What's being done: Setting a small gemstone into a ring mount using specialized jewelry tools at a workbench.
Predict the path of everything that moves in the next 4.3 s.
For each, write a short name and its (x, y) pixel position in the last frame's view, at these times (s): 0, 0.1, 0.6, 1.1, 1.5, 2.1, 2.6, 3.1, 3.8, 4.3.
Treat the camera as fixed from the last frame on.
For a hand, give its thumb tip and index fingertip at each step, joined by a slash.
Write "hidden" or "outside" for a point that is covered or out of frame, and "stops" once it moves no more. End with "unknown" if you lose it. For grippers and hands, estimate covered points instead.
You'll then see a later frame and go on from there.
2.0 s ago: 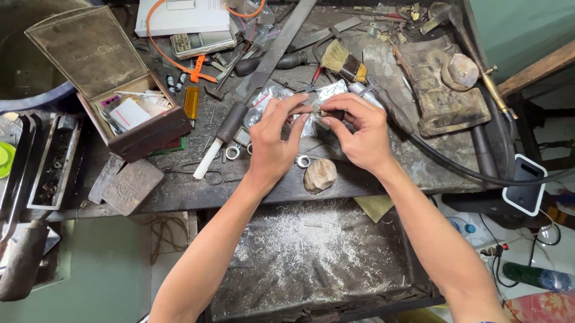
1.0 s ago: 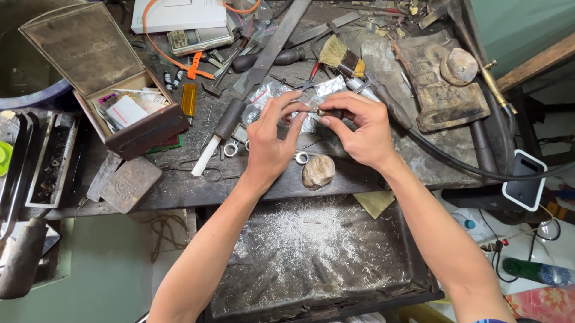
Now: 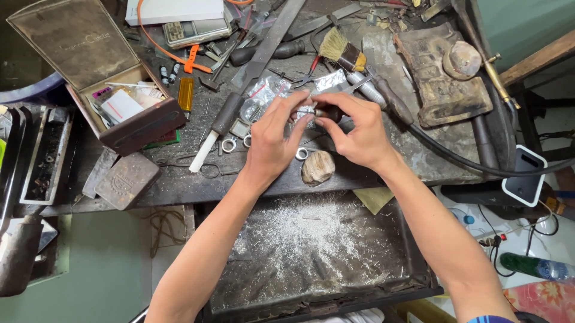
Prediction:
silver ring with blue gemstones: (302, 153) (302, 153) (302, 153) (302, 153) (302, 153) (320, 143) stops
small dark-handled setting tool with brass collar: (329, 112) (337, 107) (365, 140) (380, 139) (389, 141) (357, 149) (356, 159) stops
slim needle file with red handle: hidden hidden (329, 153) (328, 146) (313, 92) (294, 96) stops
left hand: (311, 113)/(309, 93) (303, 109)/(296, 93) (292, 149)/(291, 149) (280, 147)/(284, 144) (285, 118)/(280, 112) (319, 151)/(322, 141) (317, 151)/(323, 141) (317, 150)/(322, 147) stops
right hand: (318, 111)/(314, 100) (331, 104)/(317, 88) (354, 136)/(350, 135) (367, 129)/(364, 128) (376, 124)/(372, 123) (340, 144)/(329, 137) (338, 157)/(327, 151) stops

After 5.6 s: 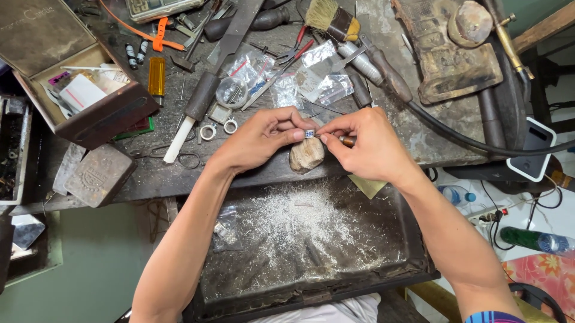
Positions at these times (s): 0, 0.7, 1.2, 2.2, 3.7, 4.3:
small dark-handled setting tool with brass collar: (347, 140) (341, 139) (342, 137) (335, 138) (339, 133) (335, 132)

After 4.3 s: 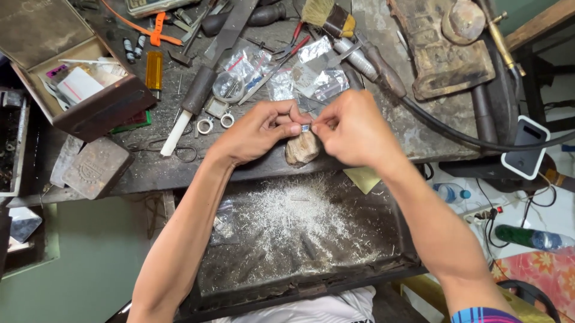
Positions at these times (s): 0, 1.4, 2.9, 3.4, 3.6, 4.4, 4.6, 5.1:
right hand: (317, 132)/(312, 138) (320, 126)/(313, 132) (322, 128)/(312, 129) (320, 126)/(312, 131) (317, 127)/(315, 135) (320, 126)/(320, 134) (321, 127)/(315, 132) (320, 127)/(311, 125)

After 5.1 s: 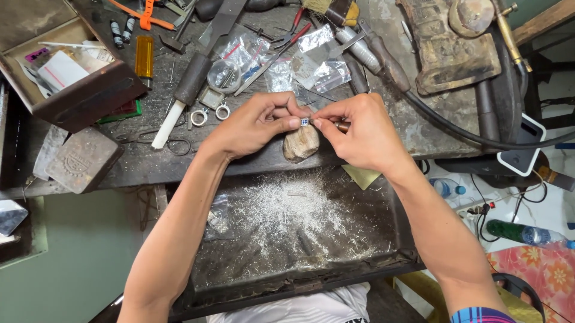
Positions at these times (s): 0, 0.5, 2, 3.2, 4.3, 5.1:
small dark-handled setting tool with brass collar: (341, 126) (335, 119) (334, 123) (344, 136) stops
left hand: (303, 123)/(308, 122) (303, 124)/(307, 121) (303, 124)/(309, 118) (299, 103)/(313, 103) (305, 126)/(315, 113) (304, 122)/(315, 114)
right hand: (320, 121)/(310, 119) (319, 117)/(317, 127) (321, 121)/(316, 127) (321, 122)/(312, 114) (328, 130)/(313, 125) (328, 129)/(315, 127)

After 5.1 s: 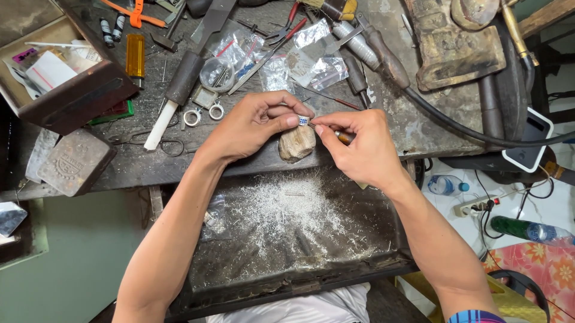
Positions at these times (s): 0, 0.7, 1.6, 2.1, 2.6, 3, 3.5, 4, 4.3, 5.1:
left hand: (300, 121)/(310, 113) (301, 121)/(312, 109) (308, 141)/(307, 113) (313, 136)/(310, 115) (303, 120)/(313, 108) (304, 125)/(310, 106) (301, 129)/(290, 108) (304, 127)/(299, 103) (304, 128)/(309, 106) (300, 125)/(309, 110)
right hand: (325, 128)/(311, 126) (326, 131)/(310, 127) (326, 124)/(309, 113) (325, 129)/(311, 115) (326, 129)/(311, 123) (322, 123)/(305, 105) (315, 125)/(295, 103) (317, 124)/(299, 103) (325, 126)/(307, 114) (326, 129)/(312, 126)

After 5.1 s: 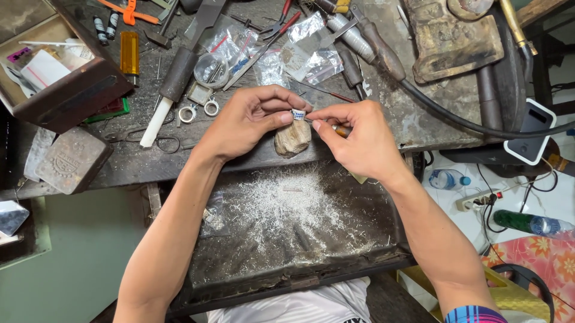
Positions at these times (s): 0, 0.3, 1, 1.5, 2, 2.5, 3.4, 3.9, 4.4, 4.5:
small dark-handled setting tool with brass collar: (341, 130) (340, 131) (338, 130) (338, 129) (337, 128) (337, 129) (329, 127) (325, 128) (329, 123) (323, 131)
left hand: (294, 119)/(303, 103) (291, 113)/(302, 105) (293, 114)/(303, 109) (295, 112)/(303, 110) (294, 114)/(303, 113) stops
right hand: (320, 123)/(306, 120) (319, 124)/(306, 122) (318, 125)/(305, 121) (317, 125)/(304, 122) (316, 122)/(303, 121) (318, 121)/(304, 121) (312, 118)/(300, 123) (312, 124)/(302, 134) (314, 116)/(311, 129) (310, 125)/(316, 141)

